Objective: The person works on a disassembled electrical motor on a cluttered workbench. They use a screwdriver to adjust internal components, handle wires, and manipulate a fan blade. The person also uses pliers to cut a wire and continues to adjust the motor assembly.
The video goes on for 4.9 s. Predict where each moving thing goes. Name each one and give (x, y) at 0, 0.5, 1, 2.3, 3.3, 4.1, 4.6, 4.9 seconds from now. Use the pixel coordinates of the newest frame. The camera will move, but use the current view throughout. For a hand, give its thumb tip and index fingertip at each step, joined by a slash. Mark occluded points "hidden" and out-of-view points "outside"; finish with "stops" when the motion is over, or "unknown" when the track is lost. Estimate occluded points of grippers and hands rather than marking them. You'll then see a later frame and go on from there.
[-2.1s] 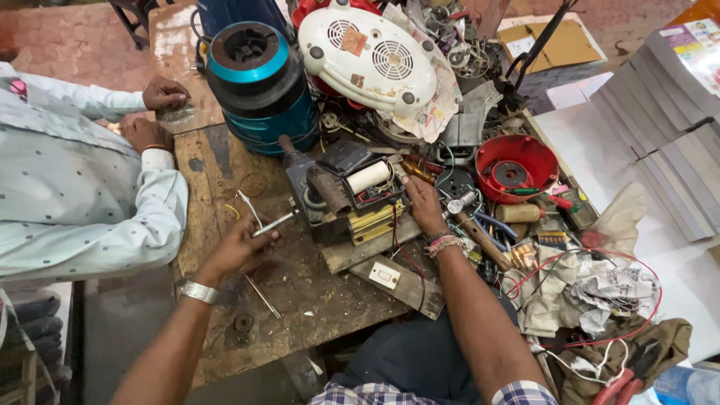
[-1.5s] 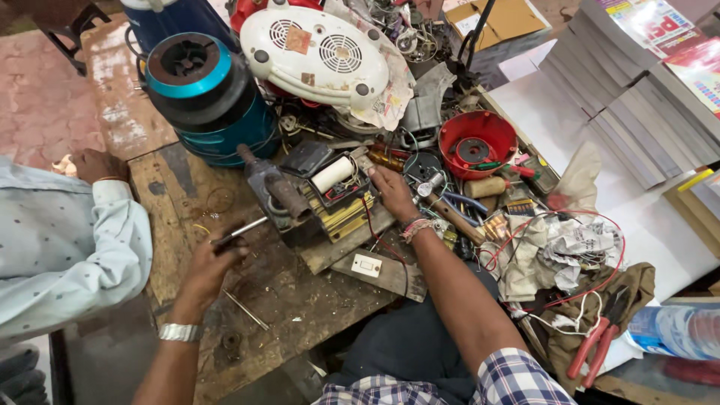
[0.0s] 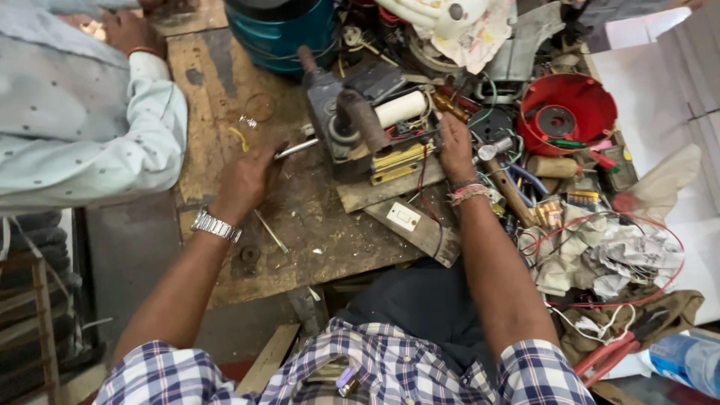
metal T-handle socket wrench: (292, 150) (296, 183) (302, 181) (297, 182) (308, 166) (315, 168) (343, 179) (335, 181)
left hand: (279, 164)/(279, 149) (280, 179)/(288, 191) (288, 175)/(295, 186) (286, 177)/(294, 187) (296, 159)/(298, 171) (305, 162)/(307, 175) (335, 167)/(330, 152) (326, 165)/(327, 161)
right hand: (437, 111)/(436, 127) (440, 109)/(438, 125) (439, 107)/(440, 123) (431, 103)/(436, 124) (445, 98)/(437, 97) (448, 103)/(434, 100) (444, 106)/(433, 107) (434, 106)/(428, 109)

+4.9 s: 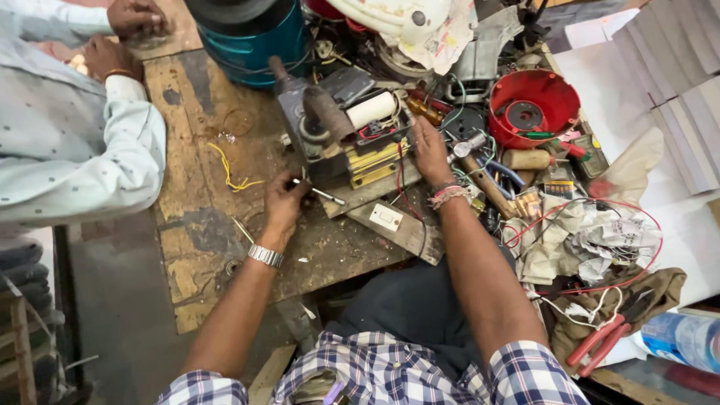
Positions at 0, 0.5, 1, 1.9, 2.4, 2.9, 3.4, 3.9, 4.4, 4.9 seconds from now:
metal T-handle socket wrench: (319, 192) (315, 191) (316, 193) (283, 185) (280, 185) (284, 189) (283, 189) (286, 186) (285, 185) (280, 187)
left hand: (310, 177)/(310, 173) (305, 176)/(304, 170) (309, 176)/(308, 171) (271, 172)/(275, 172) (279, 184)/(279, 171) (282, 193)/(288, 180) (280, 199)/(273, 188) (279, 183)/(266, 189) (276, 185)/(265, 188) (262, 188)/(263, 185)

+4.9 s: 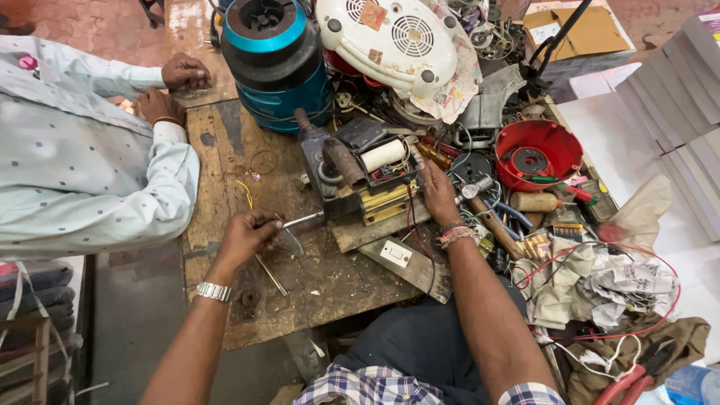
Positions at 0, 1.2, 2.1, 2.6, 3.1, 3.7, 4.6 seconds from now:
left hand: (280, 222)/(282, 220) (286, 220)/(287, 217) (278, 214)/(287, 218) (285, 223)/(290, 219) (269, 213)/(285, 217) (292, 228)/(272, 197) (290, 232)/(288, 213)

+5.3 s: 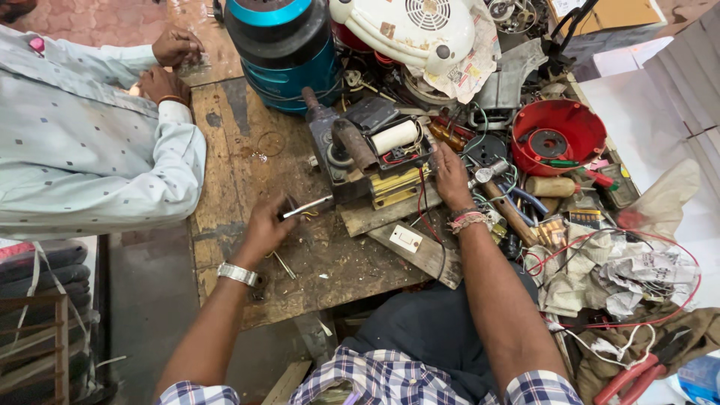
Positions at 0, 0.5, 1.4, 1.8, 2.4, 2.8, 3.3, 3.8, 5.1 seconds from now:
left hand: (301, 219)/(294, 211) (295, 217)/(296, 200) (303, 218)/(304, 196) (298, 219)/(300, 206) (295, 218)/(293, 201) (283, 194)/(298, 203) (304, 218)/(283, 186) (298, 213)/(294, 203) (306, 226)/(287, 190)

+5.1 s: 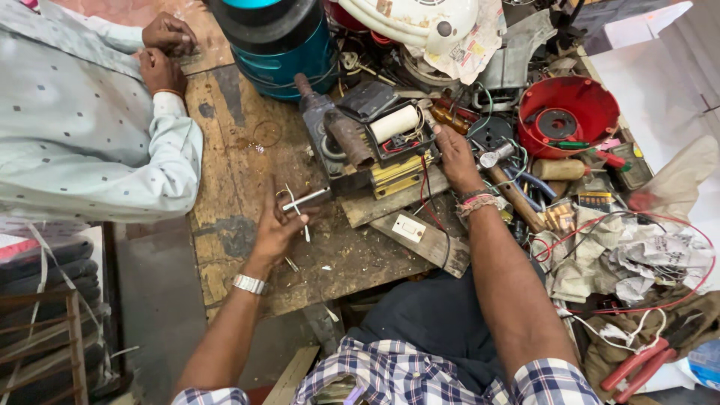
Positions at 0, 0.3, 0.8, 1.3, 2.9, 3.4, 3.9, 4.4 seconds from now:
left hand: (307, 216)/(286, 179) (308, 215)/(307, 204) (305, 208)/(304, 197) (297, 197)/(287, 205) (302, 215)/(308, 203) (303, 213)/(301, 210) (297, 205)/(300, 197) (282, 183)/(293, 196)
right hand: (435, 124)/(429, 137) (435, 124)/(428, 137) (436, 122)/(430, 136) (436, 122)/(431, 138) (431, 121)/(422, 113) (429, 131)/(421, 138) stops

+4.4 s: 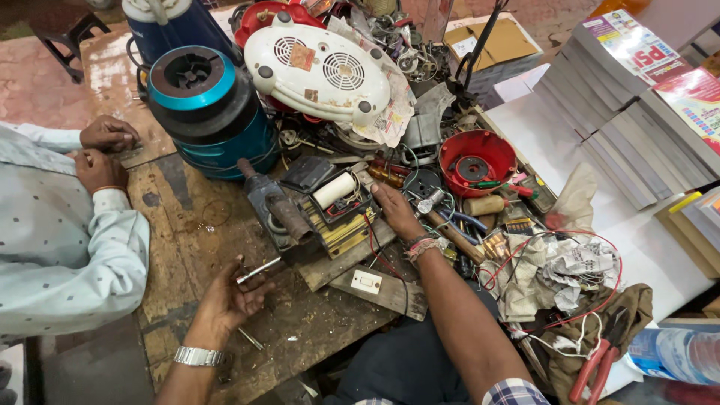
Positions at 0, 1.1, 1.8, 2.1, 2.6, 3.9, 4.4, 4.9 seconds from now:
metal T-handle socket wrench: (258, 270) (263, 272) (261, 275) (266, 274) (267, 273) (276, 271) (262, 237) (259, 239)
left hand: (238, 258)/(251, 269) (260, 285)/(239, 251) (244, 280)/(247, 280) (253, 274)/(258, 275) (250, 274)/(255, 277) (260, 273)/(264, 273) (252, 236)/(255, 242) (255, 236)/(257, 241)
right hand: (373, 187)/(366, 194) (379, 186)/(374, 194) (379, 183)/(372, 192) (379, 182)/(376, 193) (379, 182)/(377, 192) (388, 179)/(377, 182) stops

